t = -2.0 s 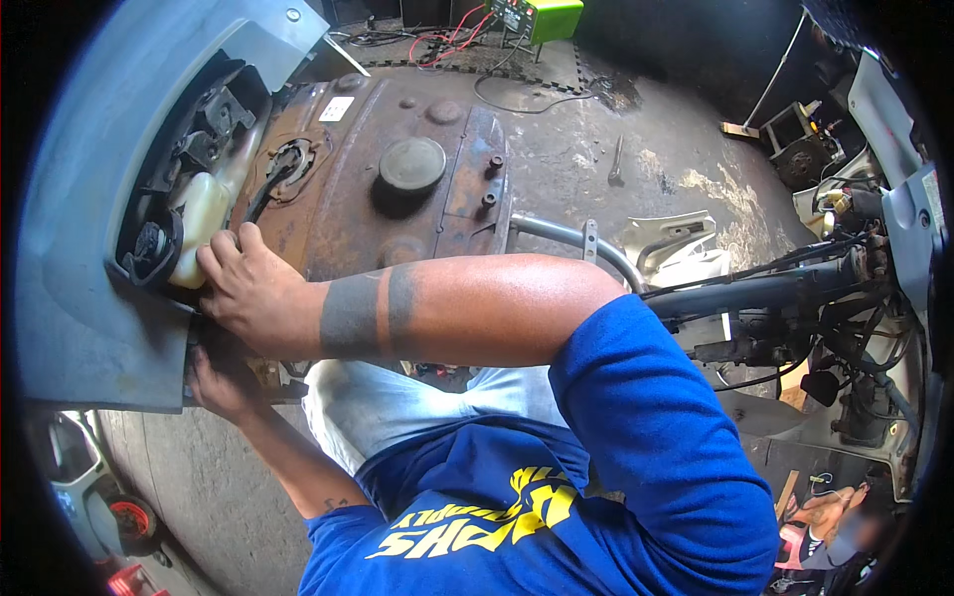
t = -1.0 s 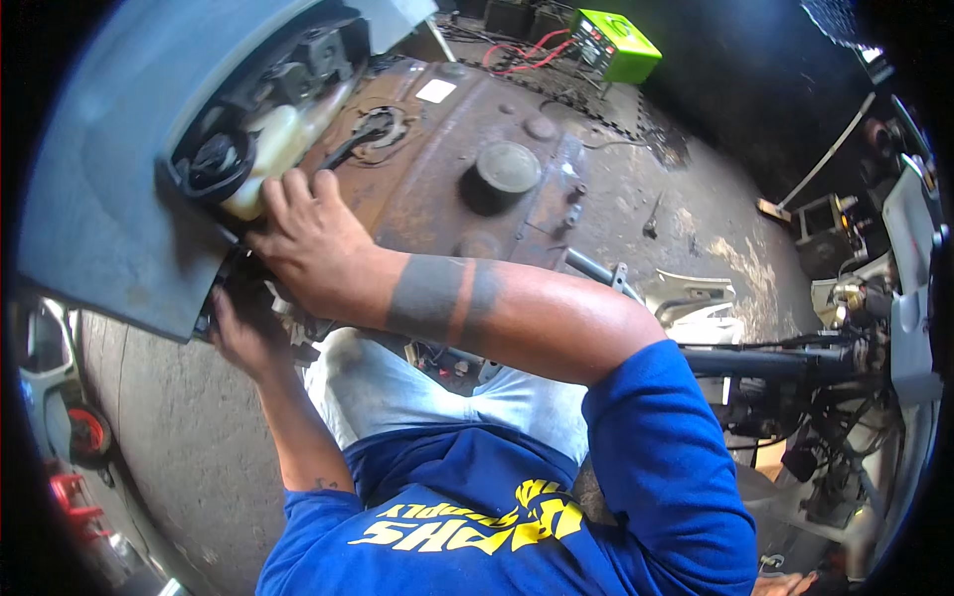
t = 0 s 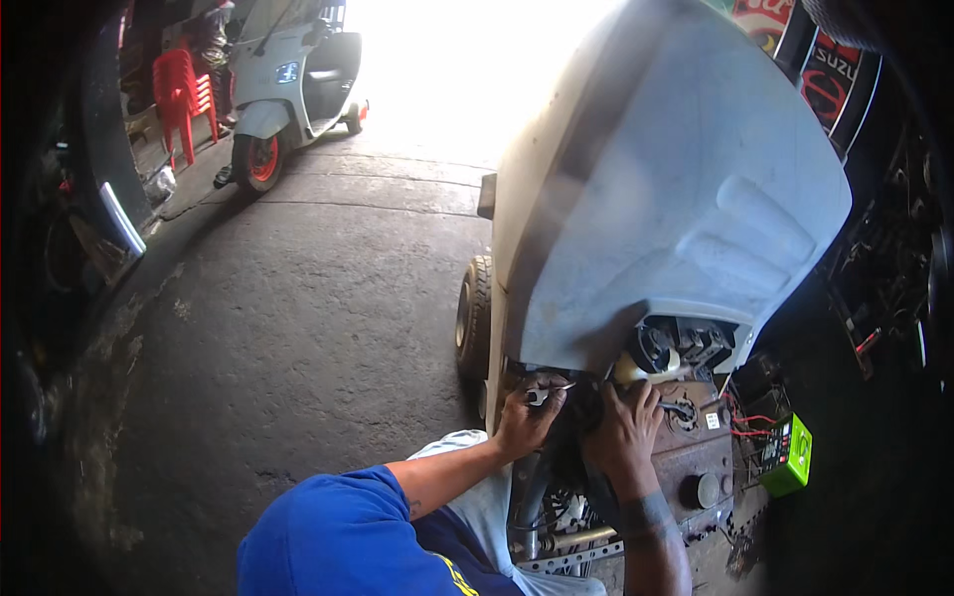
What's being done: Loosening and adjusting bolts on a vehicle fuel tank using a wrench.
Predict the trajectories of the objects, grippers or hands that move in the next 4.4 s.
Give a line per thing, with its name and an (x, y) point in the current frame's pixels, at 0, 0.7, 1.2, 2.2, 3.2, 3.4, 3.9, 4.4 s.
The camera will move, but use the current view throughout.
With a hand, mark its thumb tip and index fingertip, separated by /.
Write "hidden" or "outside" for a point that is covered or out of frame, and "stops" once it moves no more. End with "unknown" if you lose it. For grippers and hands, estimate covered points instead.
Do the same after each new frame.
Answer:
silver open-end wrench: (549, 390) (582, 406) (586, 433) hidden (671, 493) (673, 488) (666, 481) (665, 480)
left hand: (562, 397)/(562, 386) (572, 422)/(579, 411) (590, 443)/(605, 425) (586, 391)/(581, 383) (584, 376)/(575, 353) (583, 375)/(571, 346) (579, 365)/(561, 341) (599, 463)/(605, 418)
right hand: (593, 416)/(607, 382) (596, 418)/(607, 383) (602, 416)/(610, 382) (735, 478)/(753, 445) (683, 486)/(693, 469) (687, 486)/(701, 466) (679, 489)/(695, 467) (678, 475)/(706, 450)

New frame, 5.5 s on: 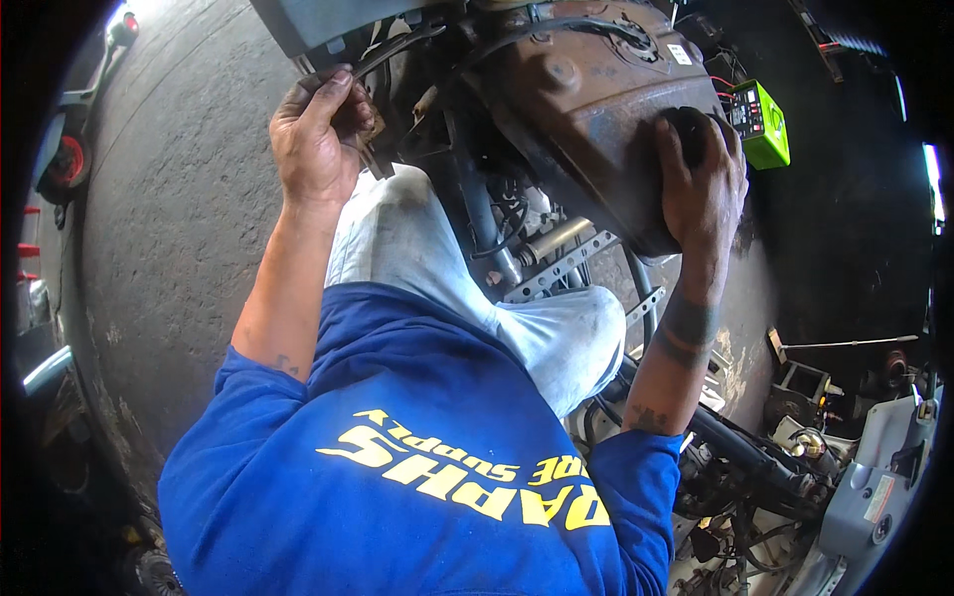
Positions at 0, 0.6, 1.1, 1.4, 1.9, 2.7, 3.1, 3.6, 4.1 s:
silver open-end wrench: (373, 60) (425, 57) (470, 59) (423, 69) (382, 51) (383, 32) (405, 37) (434, 46) (464, 57)
left hand: (340, 78)/(346, 69) (368, 40)/(365, 33) (491, 112)/(474, 94) (420, 107)/(404, 93) (362, 67)/(365, 58) (362, 42)/(352, 31) (372, 13)/outside (404, 26)/(383, 14) (472, 64)/(461, 42)

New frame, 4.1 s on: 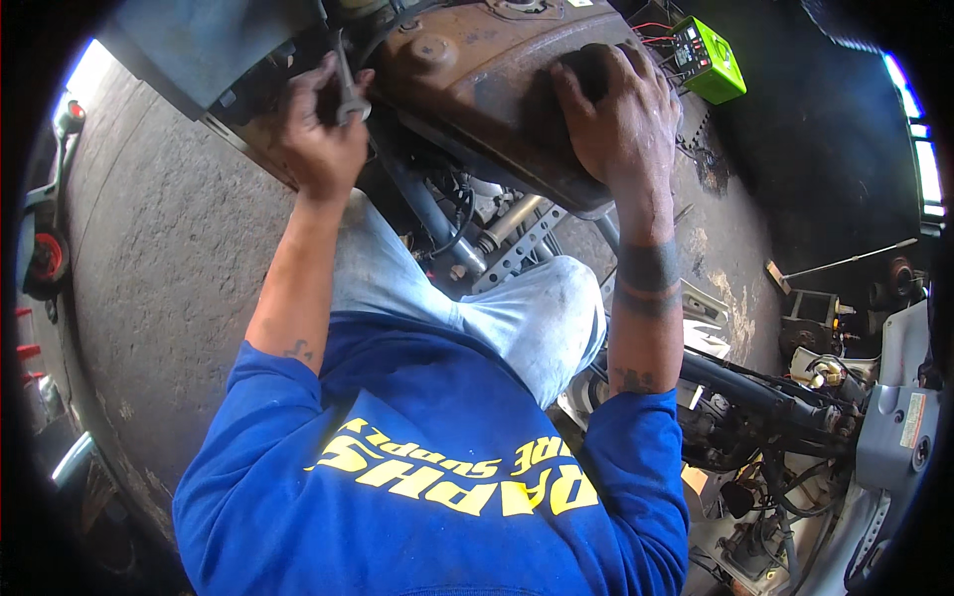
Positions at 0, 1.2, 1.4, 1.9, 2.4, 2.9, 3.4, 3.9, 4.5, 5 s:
silver open-end wrench: (343, 72) (282, 77) (289, 70) (326, 79) (271, 101) (270, 81) (307, 70) (276, 79) (270, 57) (330, 86)
left hand: (354, 75)/(336, 59) (266, 97)/(270, 83) (265, 86)/(273, 74) (342, 93)/(329, 79) (291, 95)/(276, 81) (243, 100)/(256, 81) (301, 93)/(300, 83) (239, 120)/(256, 89) (251, 68)/(263, 57) (328, 94)/(321, 81)
right hand: (563, 74)/(597, 50) (565, 76)/(594, 49) (571, 92)/(594, 63) (653, 95)/(661, 94) (629, 67)/(659, 48) (700, 151)/(712, 128) (687, 102)/(673, 85) (690, 115)/(675, 96) (675, 99)/(669, 93) (673, 98)/(666, 94)

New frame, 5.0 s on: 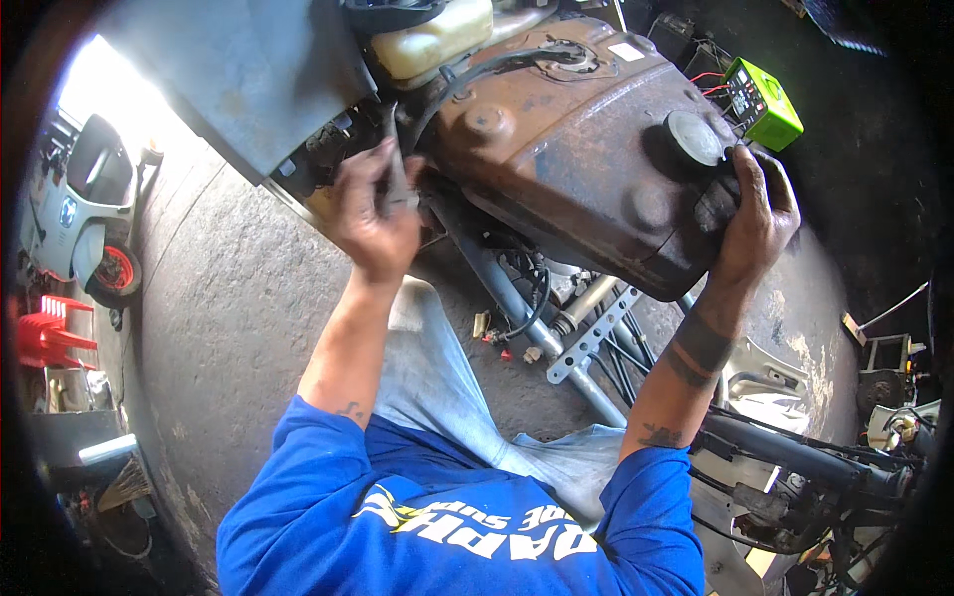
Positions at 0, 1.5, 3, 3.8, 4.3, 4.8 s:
silver open-end wrench: (394, 156) (338, 142) (350, 149) (367, 137) (376, 142) (389, 149)
left hand: (392, 166)/(383, 151) (355, 140)/(349, 134) (330, 175)/(328, 156) (369, 151)/(359, 136) (472, 92)/(466, 58) (332, 131)/(333, 132)
right hand: (742, 151)/(735, 148) (749, 151)/(740, 159) (751, 149)/(742, 142) (761, 145)/(758, 130) (752, 137)/(750, 126) (752, 172)/(765, 149)

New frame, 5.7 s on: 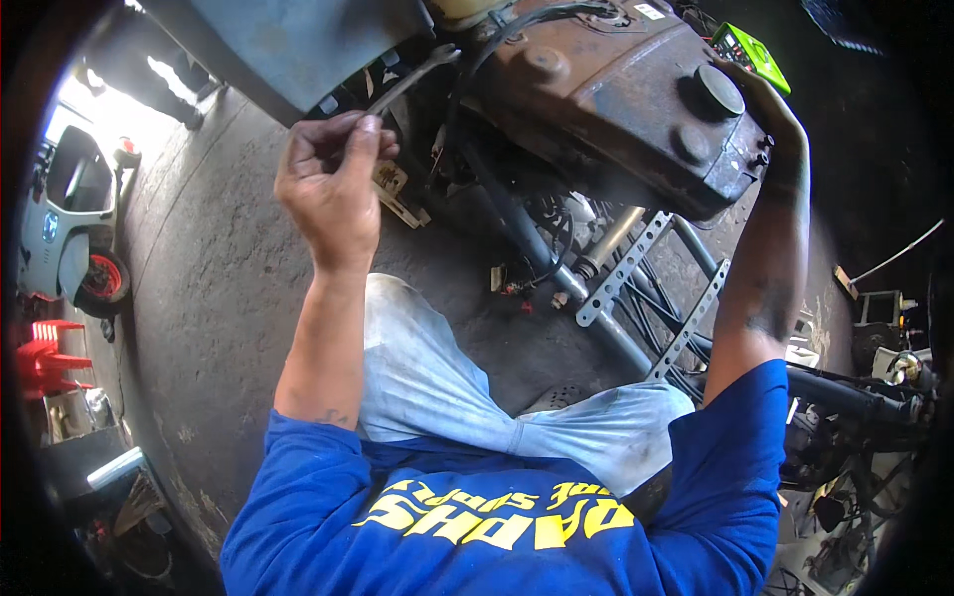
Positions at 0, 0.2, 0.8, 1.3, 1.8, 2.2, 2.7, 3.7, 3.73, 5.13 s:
silver open-end wrench: (394, 94) (423, 88) (394, 84) (395, 78) (431, 86) (408, 78) (442, 77) (399, 96) (396, 95) (433, 48)
left hand: (363, 120)/(359, 118) (395, 113)/(387, 113) (371, 114)/(361, 111) (379, 100)/(366, 93) (442, 81)/(430, 71) (395, 107)/(392, 97) (456, 94)/(441, 92) (366, 123)/(363, 111) (362, 120)/(359, 107) (446, 43)/(431, 55)
right hand: (729, 65)/(713, 58) (754, 87)/(733, 73) (781, 111)/(768, 97) (798, 124)/(779, 105) (785, 119)/(764, 94) (776, 136)/(756, 99) (771, 135)/(756, 92) (765, 127)/(755, 89) (763, 129)/(754, 92) (770, 143)/(740, 118)

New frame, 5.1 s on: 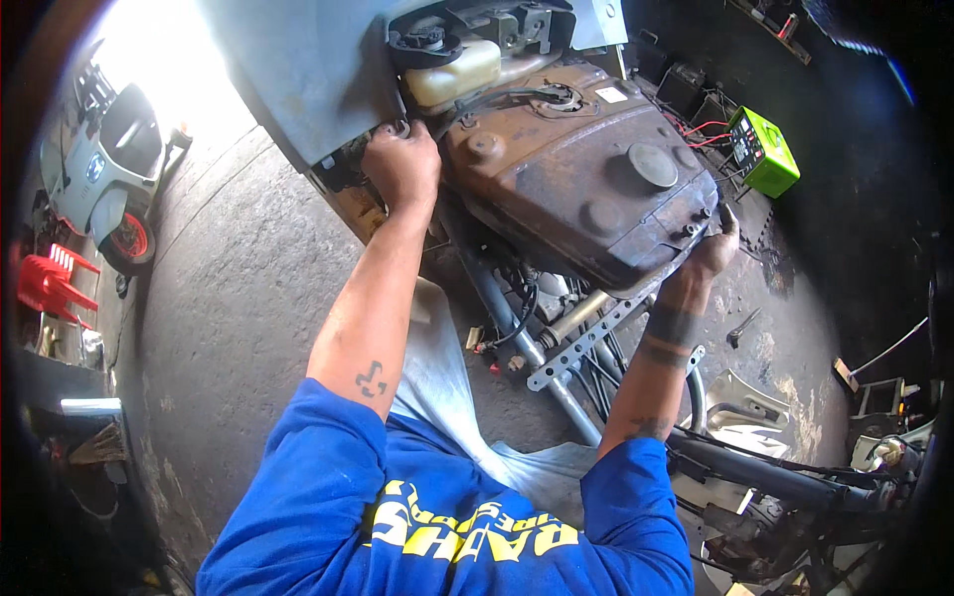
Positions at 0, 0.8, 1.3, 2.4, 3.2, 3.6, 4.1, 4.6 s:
silver open-end wrench: (402, 125) (388, 130) (392, 166) (359, 160) hidden hidden hidden hidden
left hand: (412, 122)/(403, 131) (406, 126)/(390, 137) (393, 172)/(390, 162) (341, 170)/(341, 165) (354, 158)/(364, 150) (340, 159)/(351, 153) (339, 161)/(353, 156) (354, 141)/(352, 130)
right hand: (732, 211)/(701, 188) (691, 211)/(686, 194) (692, 209)/(685, 197) (717, 220)/(707, 208) stops

